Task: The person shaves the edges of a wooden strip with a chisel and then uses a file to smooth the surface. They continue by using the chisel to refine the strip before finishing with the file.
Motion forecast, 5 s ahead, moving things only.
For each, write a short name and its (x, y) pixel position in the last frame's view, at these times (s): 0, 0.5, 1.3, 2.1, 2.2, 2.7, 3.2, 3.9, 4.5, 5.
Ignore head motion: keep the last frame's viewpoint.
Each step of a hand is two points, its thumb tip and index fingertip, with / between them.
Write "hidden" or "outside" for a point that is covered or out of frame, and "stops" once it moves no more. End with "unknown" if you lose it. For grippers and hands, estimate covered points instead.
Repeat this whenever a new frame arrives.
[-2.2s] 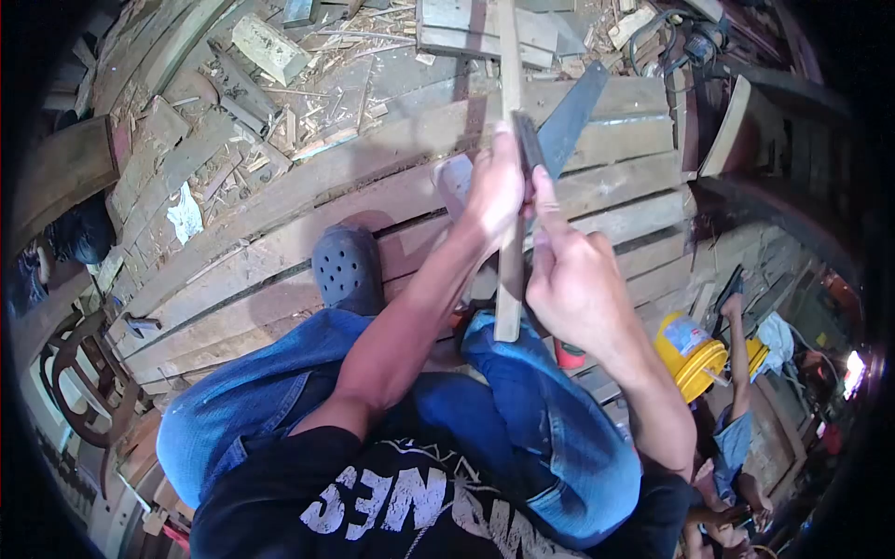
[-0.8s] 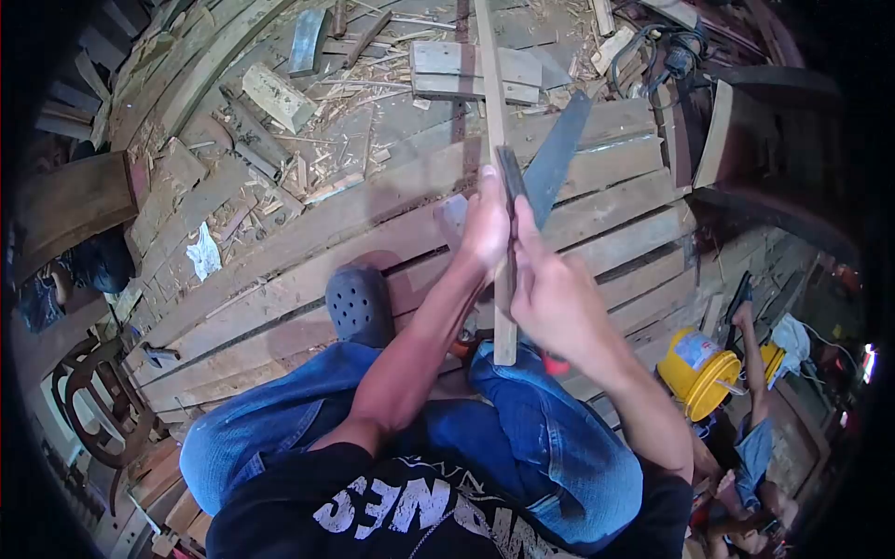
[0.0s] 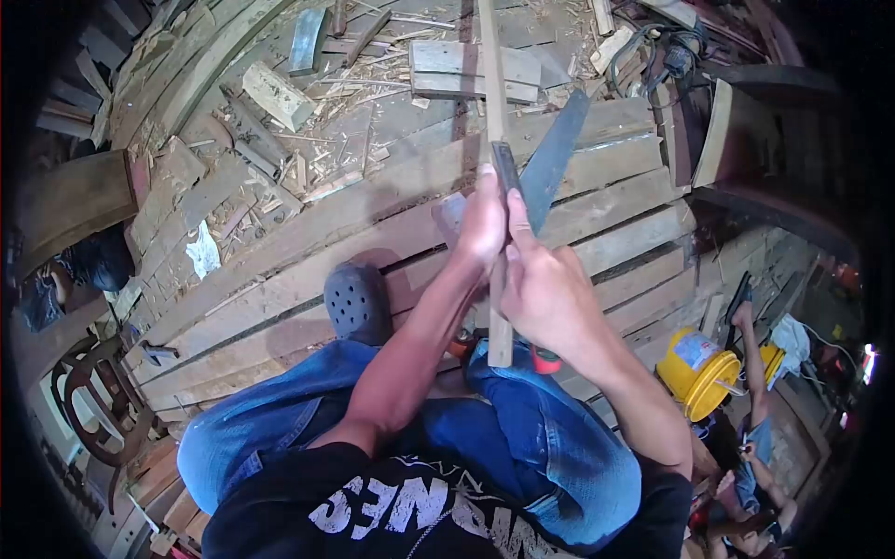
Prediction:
long thin wooden strip: (498, 133) (499, 135) (502, 135) (509, 144) (510, 145) (498, 138) (506, 141) (519, 153) (494, 158) (448, 108)
metal file with red and black handle: (523, 240) (531, 252) (531, 241) (563, 236) (575, 231) (542, 241) (527, 272) (541, 269) (563, 264) (515, 196)
left hand: (484, 161)/(512, 196) (490, 162)/(522, 200) (496, 168)/(526, 203) (499, 169)/(532, 205) (496, 165)/(531, 204) (496, 145)/(525, 183) (513, 144)/(532, 167) (530, 214)/(528, 207) (516, 248)/(501, 242) (434, 154)/(474, 194)
right hand: (518, 258)/(522, 202) (530, 278)/(533, 219) (527, 260)/(530, 206) (557, 249)/(579, 205) (567, 242)/(585, 208) (513, 258)/(518, 261) (516, 281)/(502, 295) (526, 284)/(518, 286) (556, 266)/(534, 267) (507, 169)/(498, 179)

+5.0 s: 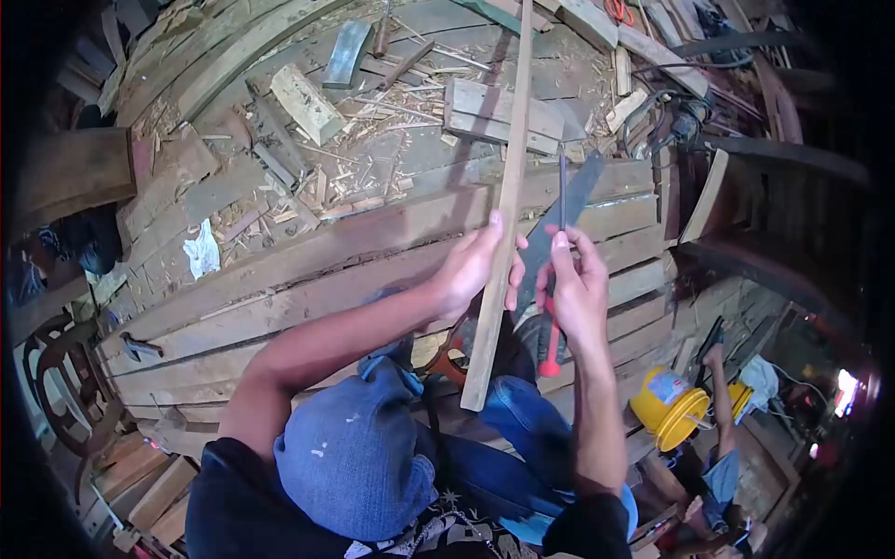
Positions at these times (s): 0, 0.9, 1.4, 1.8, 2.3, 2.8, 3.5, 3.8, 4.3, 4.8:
long thin wooden strip: (513, 170) (474, 161) (434, 170) (434, 176) (473, 171) (473, 173) (476, 174) (473, 174) (473, 175) (468, 179)
metal file with red and black handle: (561, 259) (477, 311) (481, 282) (467, 291) (470, 302) (461, 312) (464, 300) (461, 319) (459, 318) (452, 319)
left hand: (497, 211)/(521, 249) (463, 195)/(486, 239) (431, 177)/(460, 233) (429, 180)/(465, 226) (452, 200)/(491, 228) (454, 199)/(483, 219) (458, 202)/(493, 235) (454, 201)/(491, 235) (452, 219)/(475, 249) (444, 221)/(462, 262)
right hand: (559, 236)/(546, 241) (487, 256)/(469, 255) (479, 219)/(462, 227) (454, 245)/(471, 203) (468, 283)/(478, 242) (456, 294)/(469, 249) (462, 277)/(476, 239) (458, 301)/(470, 256) (454, 304)/(470, 258) (436, 305)/(469, 256)

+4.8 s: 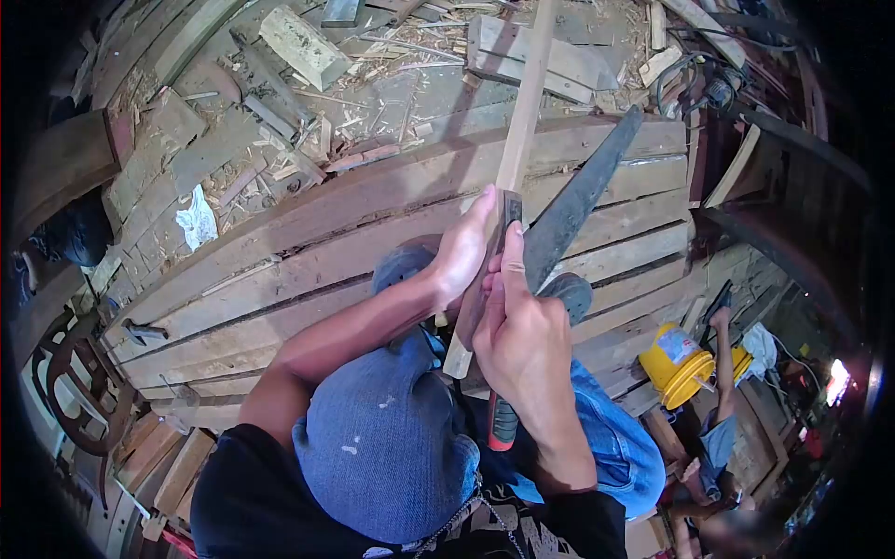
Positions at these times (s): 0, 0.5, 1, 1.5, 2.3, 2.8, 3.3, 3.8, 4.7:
long thin wooden strip: (520, 137) (520, 136) (522, 133) (518, 134) (520, 122) (519, 130) (519, 123) (485, 173) (527, 138)
metal file with red and black handle: (508, 307) (513, 300) (517, 266) (509, 298) (507, 272) (494, 295) (483, 295) (538, 261) (510, 314)
left hand: (491, 185)/(512, 235) (492, 182)/(507, 234) (486, 188)/(524, 212) (486, 184)/(507, 233) (481, 194)/(517, 212) (497, 187)/(526, 213) (502, 178)/(522, 213) (469, 192)/(495, 248) (514, 183)/(524, 232)
right hand: (489, 291)/(526, 233) (505, 284)/(522, 224) (517, 231)/(528, 199) (504, 275)/(519, 223) (500, 258)/(520, 201) (476, 258)/(501, 199) (473, 265)/(490, 247) (503, 252)/(514, 194) (492, 284)/(519, 234)

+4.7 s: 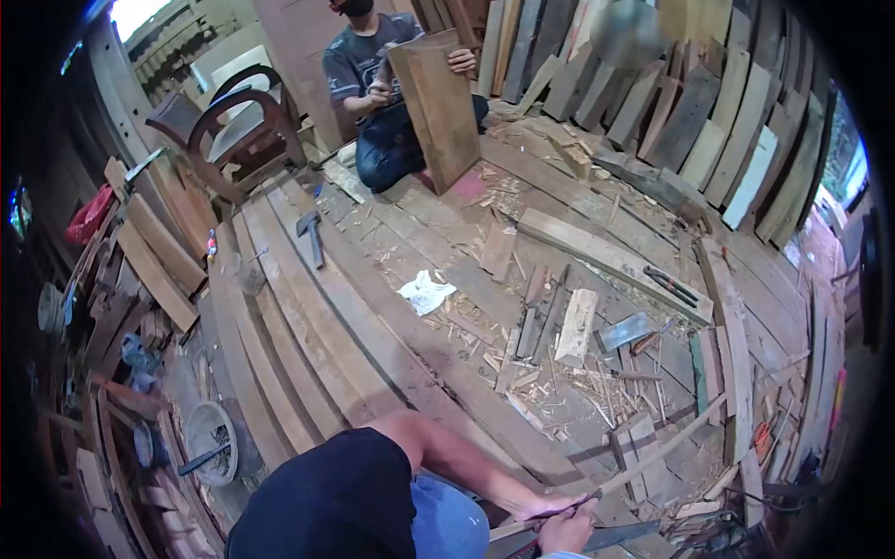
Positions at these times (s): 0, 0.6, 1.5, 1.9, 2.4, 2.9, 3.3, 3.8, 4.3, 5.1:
long thin wooden strip: (615, 482) (616, 479) (624, 480) (622, 479) (622, 479) (624, 481) (634, 481) (636, 475) stops
metal file with red and black handle: (551, 530) (554, 520) (554, 530) (562, 525) (564, 523) (574, 527) (584, 530) (584, 526) (578, 523) (579, 519)
left hand: (588, 495)/(566, 518) (586, 490)/(574, 516) (585, 490)/(572, 512) (583, 492)/(573, 516) (587, 484)/(580, 515) (588, 493)/(580, 517) (585, 506)/(573, 533) (575, 512)/(572, 527) (570, 506)/(565, 523) (566, 503)/(557, 525)
right hand: (571, 508)/(587, 506) (574, 500)/(600, 494) (563, 518)/(590, 511) (581, 507)/(595, 502) (580, 505)/(599, 501) (587, 510)/(605, 506) (598, 514)/(614, 506) (601, 508)/(617, 500) (592, 508)/(611, 498) (597, 502)/(617, 492)

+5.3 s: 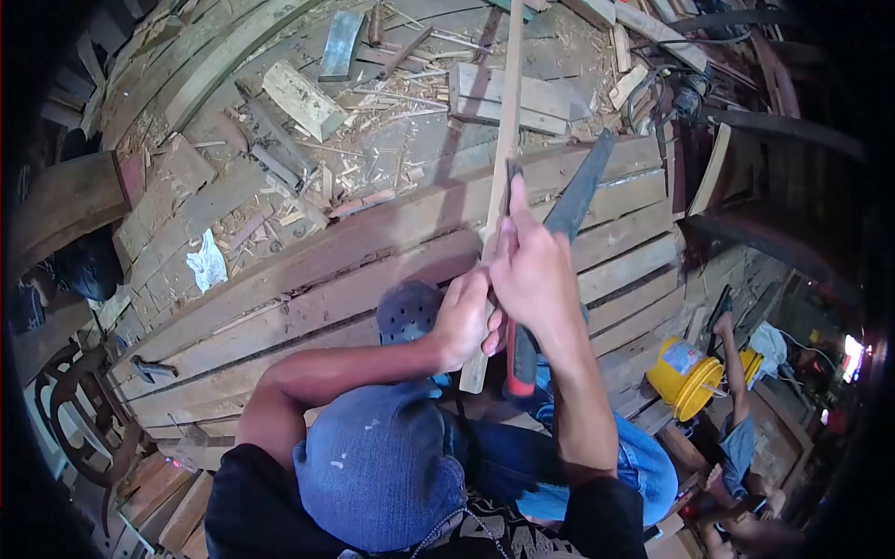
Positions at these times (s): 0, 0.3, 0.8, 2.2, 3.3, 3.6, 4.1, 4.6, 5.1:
long thin wooden strip: (506, 145) (510, 144) (508, 145) (506, 161) (500, 159) (498, 162) (500, 163) (496, 163) (495, 158)
metal file with red and black handle: (519, 268) (521, 272) (526, 276) (531, 234) (532, 205) (527, 190) (533, 181) (527, 175) (526, 185)
left hand: (487, 267)/(508, 292) (481, 258)/(508, 291) (485, 256)/(508, 292) (493, 261)/(506, 292) (487, 259)/(499, 295) (483, 255)/(499, 290) (484, 255)/(499, 290) (479, 254)/(495, 288) (475, 249)/(491, 282)
right hand: (511, 229)/(519, 189) (512, 240)/(520, 198) (509, 250)/(523, 199) (523, 194)/(525, 161) (519, 160)/(520, 133) (519, 153)/(525, 127) (516, 135)/(520, 112) (513, 127)/(518, 105) (511, 135)/(518, 107)

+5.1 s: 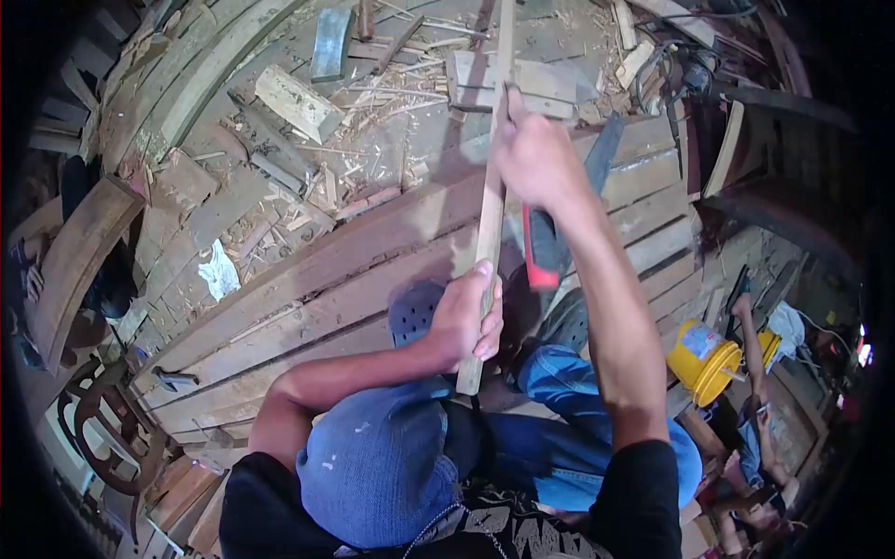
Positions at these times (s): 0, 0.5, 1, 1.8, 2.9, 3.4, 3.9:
long thin wooden strip: (495, 157) (498, 156) (492, 158) (491, 147) (493, 140) stops
metal file with red and black handle: (530, 182) (536, 167) (523, 182) (525, 166) (533, 160) (530, 171) (539, 190)
left hand: (479, 255)/(498, 288) (483, 259)/(501, 293) (479, 259)/(498, 294) (478, 259)/(495, 295) (474, 254)/(491, 294) (490, 168)/(515, 209) (487, 164)/(515, 203)
right hand: (511, 130)/(517, 98) (512, 121)/(516, 91) (505, 144)/(512, 105) (509, 115)/(516, 88) (516, 106)/(521, 82) (514, 119)/(528, 101) (519, 146)/(544, 131)

